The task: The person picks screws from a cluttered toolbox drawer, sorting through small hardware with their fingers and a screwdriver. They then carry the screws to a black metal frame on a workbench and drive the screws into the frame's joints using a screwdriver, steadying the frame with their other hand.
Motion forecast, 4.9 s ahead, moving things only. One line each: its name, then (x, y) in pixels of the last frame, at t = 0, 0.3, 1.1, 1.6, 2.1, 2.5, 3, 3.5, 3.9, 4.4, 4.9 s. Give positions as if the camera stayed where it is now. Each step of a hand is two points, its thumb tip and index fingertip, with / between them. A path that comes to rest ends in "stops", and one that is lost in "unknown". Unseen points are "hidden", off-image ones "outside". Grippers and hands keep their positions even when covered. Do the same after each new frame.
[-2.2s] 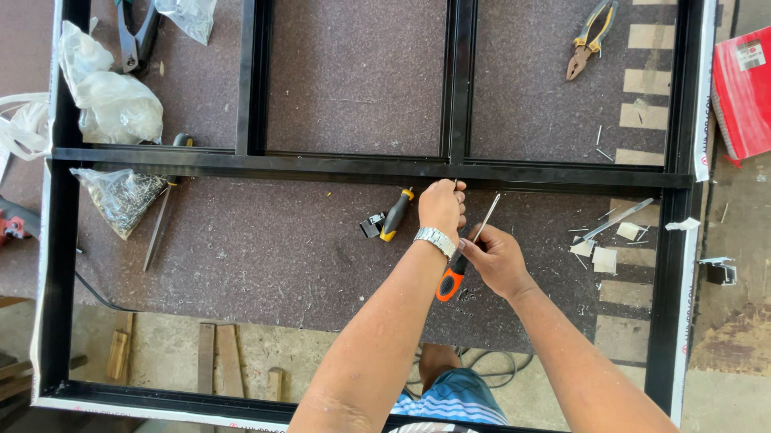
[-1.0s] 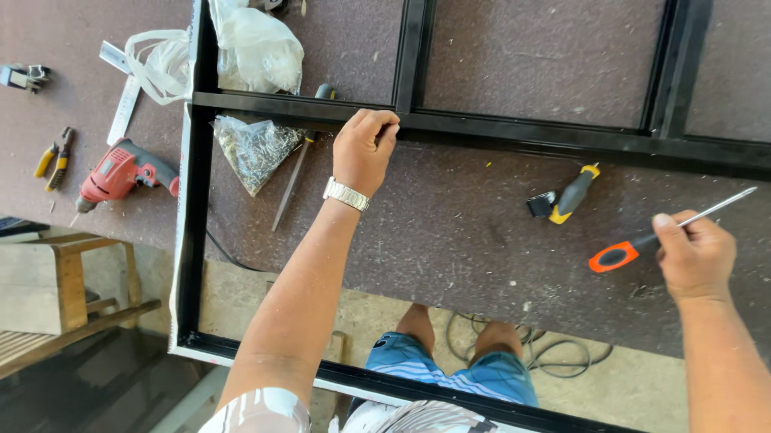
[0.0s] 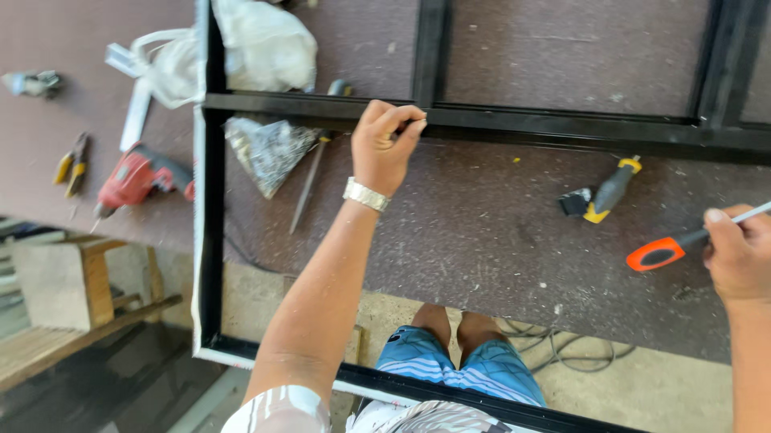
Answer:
orange and black screwdriver: (711, 231) (710, 222) (507, 243) (518, 248) (515, 253) (509, 249) (506, 248) (507, 245) (508, 245) (506, 243) (549, 306)
small clear plastic bag of screws: outside outside outside outside outside outside outside (370, 2) outside stops
bunch of short dark screws: hidden (387, 209) (250, 155) (174, 125) stops
left hand: (420, 125)/(417, 118) (376, 196)/(376, 198) (160, 126)/(166, 121) (180, 1)/outside outside outside outside (365, 16)/(362, 5) outside (394, 161)/(411, 150) (479, 269)/(490, 259)
right hand: (713, 215)/(712, 236) (709, 208)/(706, 223) (493, 226)/(491, 234) (509, 236)/(502, 239) (505, 241)/(500, 242) (495, 233)/(490, 236) (492, 234)/(491, 241) (495, 233)/(492, 240) (495, 232)/(492, 238) (494, 227)/(491, 235) (541, 315)/(534, 294)

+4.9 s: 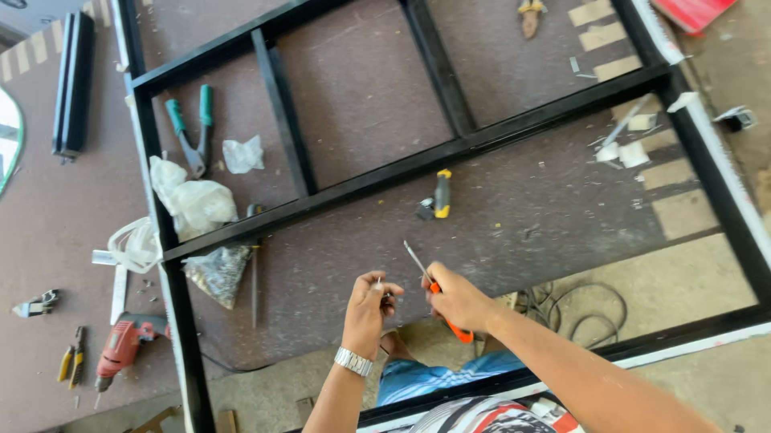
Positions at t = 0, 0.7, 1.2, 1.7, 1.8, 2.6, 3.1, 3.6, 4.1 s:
orange and black screwdriver: (435, 287) (539, 275) (541, 274) (533, 275) (526, 273) (504, 210) (501, 212) (498, 227) (493, 215)
silver screw: (379, 283) (484, 230) (479, 236) (484, 234) (478, 218) (473, 160) (473, 160) (480, 178) (477, 172)
left hand: (379, 286)/(385, 276) (476, 230)/(475, 227) (476, 231)/(473, 227) (481, 227)/(478, 223) (482, 221)/(479, 215) (475, 165)/(481, 167) (477, 164)/(481, 168) (483, 183)/(486, 188) (480, 179)/(484, 186)
right hand: (432, 297)/(423, 285) (544, 293)/(528, 255) (547, 291)/(527, 253) (542, 294)/(520, 262) (536, 293)/(526, 275) (505, 225)/(503, 212) (503, 227)/(501, 215) (490, 226)/(491, 187) (488, 200)/(483, 171)

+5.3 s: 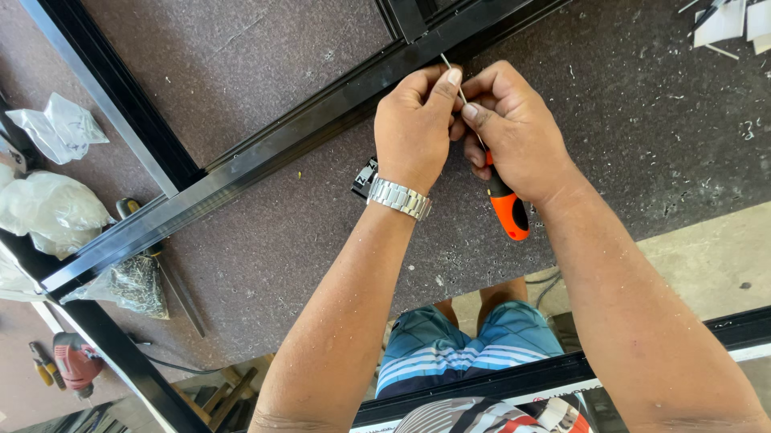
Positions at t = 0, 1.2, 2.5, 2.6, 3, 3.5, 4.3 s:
orange and black screwdriver: (488, 158) (498, 155) (492, 150) (491, 152) (495, 149) (502, 147) (539, 167)
silver screw: (446, 60) (446, 56) (450, 50) (449, 49) (451, 50) (451, 52) (505, 83)
left hand: (452, 75)/(459, 80) (445, 61)/(463, 64) (449, 53)/(471, 57) (450, 51)/(472, 55) (448, 52)/(472, 55) (442, 63)/(465, 65) (406, 17)/outside
right hand: (466, 106)/(463, 102) (509, 202)/(504, 181) (511, 181)/(498, 182) (509, 181)/(497, 180) (518, 181)/(503, 170) (508, 179)/(511, 166) (531, 205)/(555, 176)

